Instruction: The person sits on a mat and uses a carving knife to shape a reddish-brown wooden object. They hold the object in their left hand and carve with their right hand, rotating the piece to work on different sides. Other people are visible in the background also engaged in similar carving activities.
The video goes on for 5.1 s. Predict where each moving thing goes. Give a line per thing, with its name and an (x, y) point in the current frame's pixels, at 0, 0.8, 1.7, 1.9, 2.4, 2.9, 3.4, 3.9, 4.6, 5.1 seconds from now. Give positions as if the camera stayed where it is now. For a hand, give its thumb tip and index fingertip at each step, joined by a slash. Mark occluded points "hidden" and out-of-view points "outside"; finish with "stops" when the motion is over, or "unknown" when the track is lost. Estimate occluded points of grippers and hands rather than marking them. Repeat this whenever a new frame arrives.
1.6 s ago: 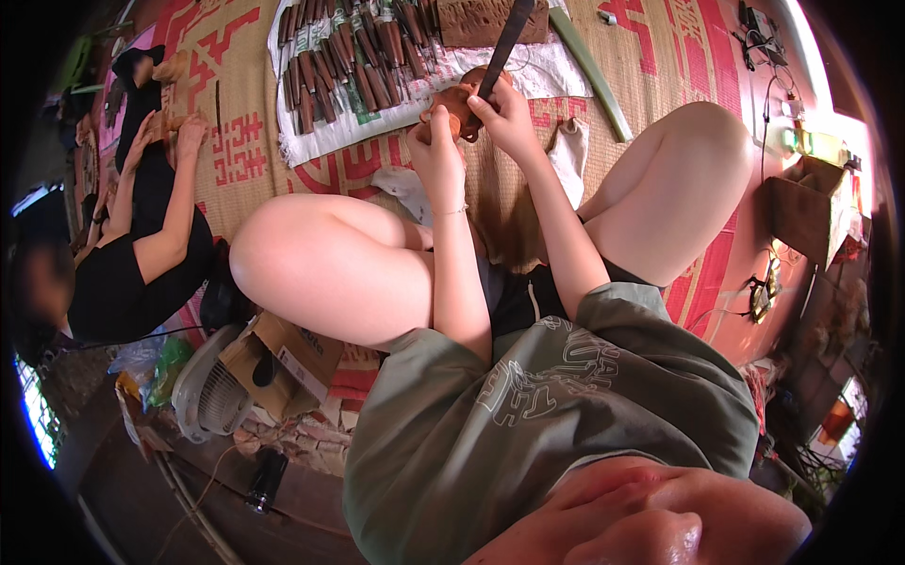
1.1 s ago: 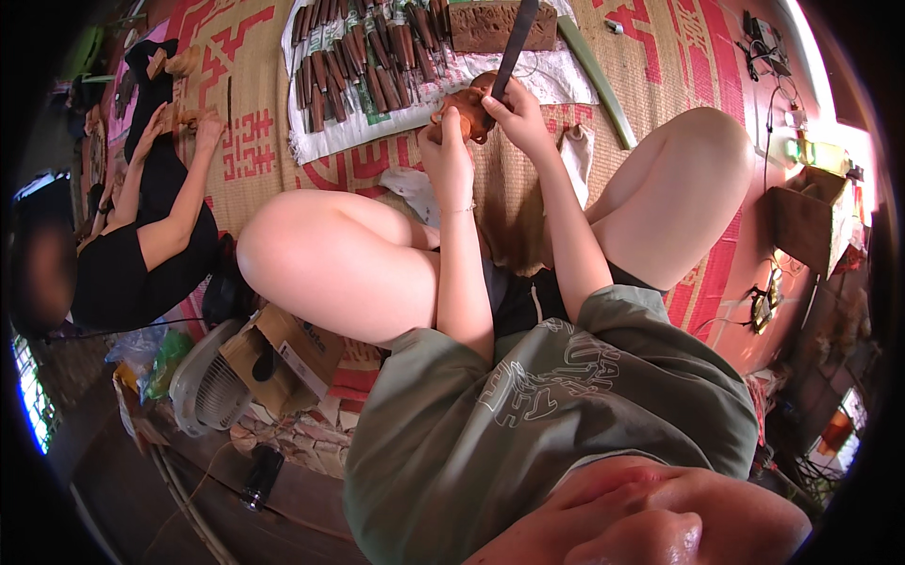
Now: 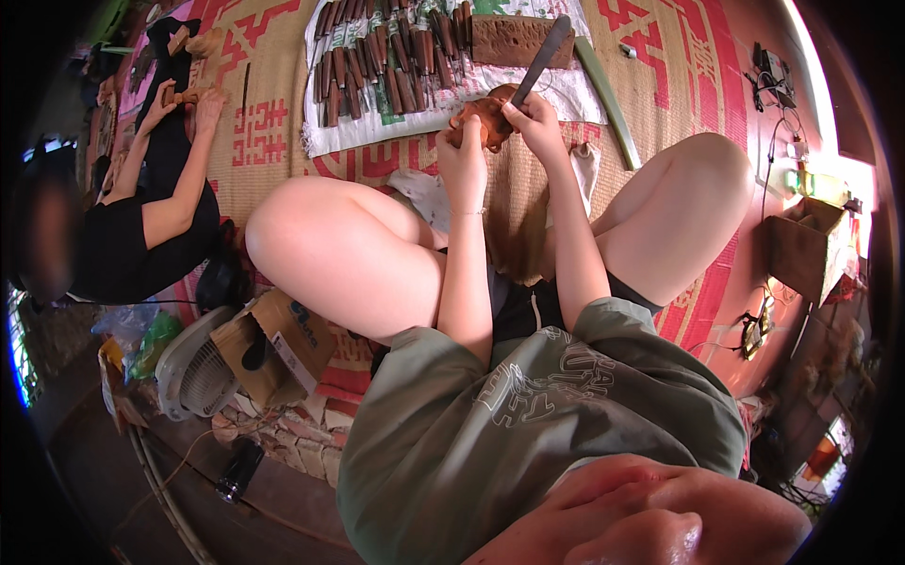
reddish-brown wooden figurine: (486, 117) (485, 121) (492, 120) (493, 120) (500, 122) (501, 108) (522, 104) (515, 93) (504, 103) (517, 117)
long flat carving knife: (539, 65) (541, 66) (537, 62) (552, 67) (614, 87) (730, 140) (754, 160) (717, 141) (640, 121) (628, 126)
left hand: (472, 121)/(464, 134) (471, 122)/(465, 135) (480, 123)/(470, 132) (475, 122)/(466, 131) (474, 112)/(478, 134) (465, 67)/(479, 90) (501, 67)/(501, 82) (500, 32)/(498, 66) (483, 70)/(475, 94) (479, 141)/(498, 153)
right hand: (507, 103)/(510, 106) (503, 101)/(505, 108) (509, 99)/(512, 104) (513, 97)/(516, 103) (580, 88)/(576, 99) (684, 128)/(673, 133) (716, 153)/(703, 153) (677, 146)/(669, 147) (612, 130)/(609, 131) (603, 139)/(600, 147)

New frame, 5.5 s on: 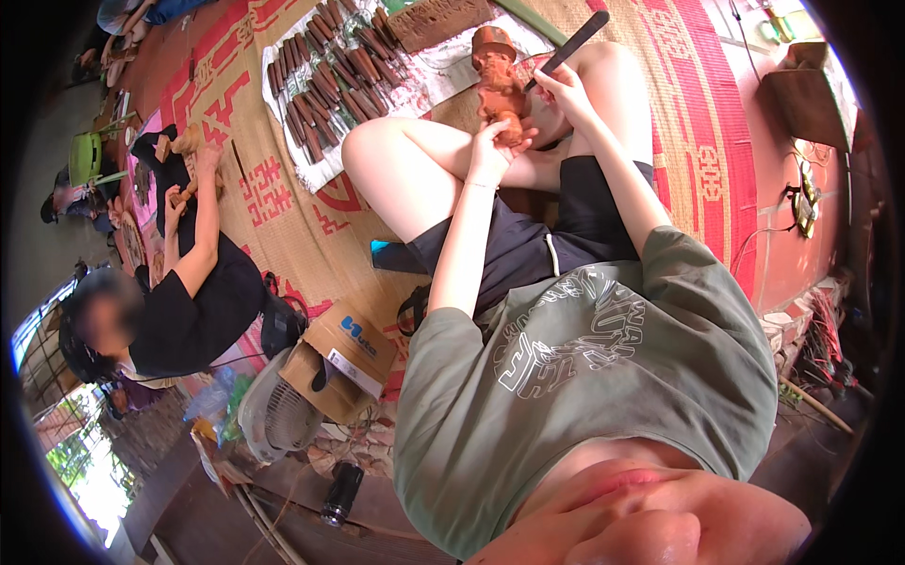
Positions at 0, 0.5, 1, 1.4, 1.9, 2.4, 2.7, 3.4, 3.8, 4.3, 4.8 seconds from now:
long flat carving knife: (567, 49) (543, 55) (539, 42) (526, 39) (520, 41) (526, 41) (515, 52) (529, 41) (523, 39) (554, 36) (550, 44)
left hand: (504, 120)/(513, 115) (531, 123)/(521, 115) (528, 122)/(512, 112) (528, 127)/(514, 117) (528, 130)/(511, 116) (528, 132)/(511, 117) (529, 131)/(510, 115) (531, 134)/(511, 119) (530, 135)/(510, 118) (521, 128)/(511, 120) (513, 132)/(523, 133)
right hand: (536, 70)/(535, 71) (516, 91)/(517, 85) (514, 79)/(516, 77) (507, 80)/(505, 75) (506, 85)/(505, 80) (507, 89)/(503, 81) (505, 95)/(504, 87) (507, 80)/(504, 77) (506, 81)/(502, 77) (521, 63)/(519, 63) (523, 65)/(521, 65)

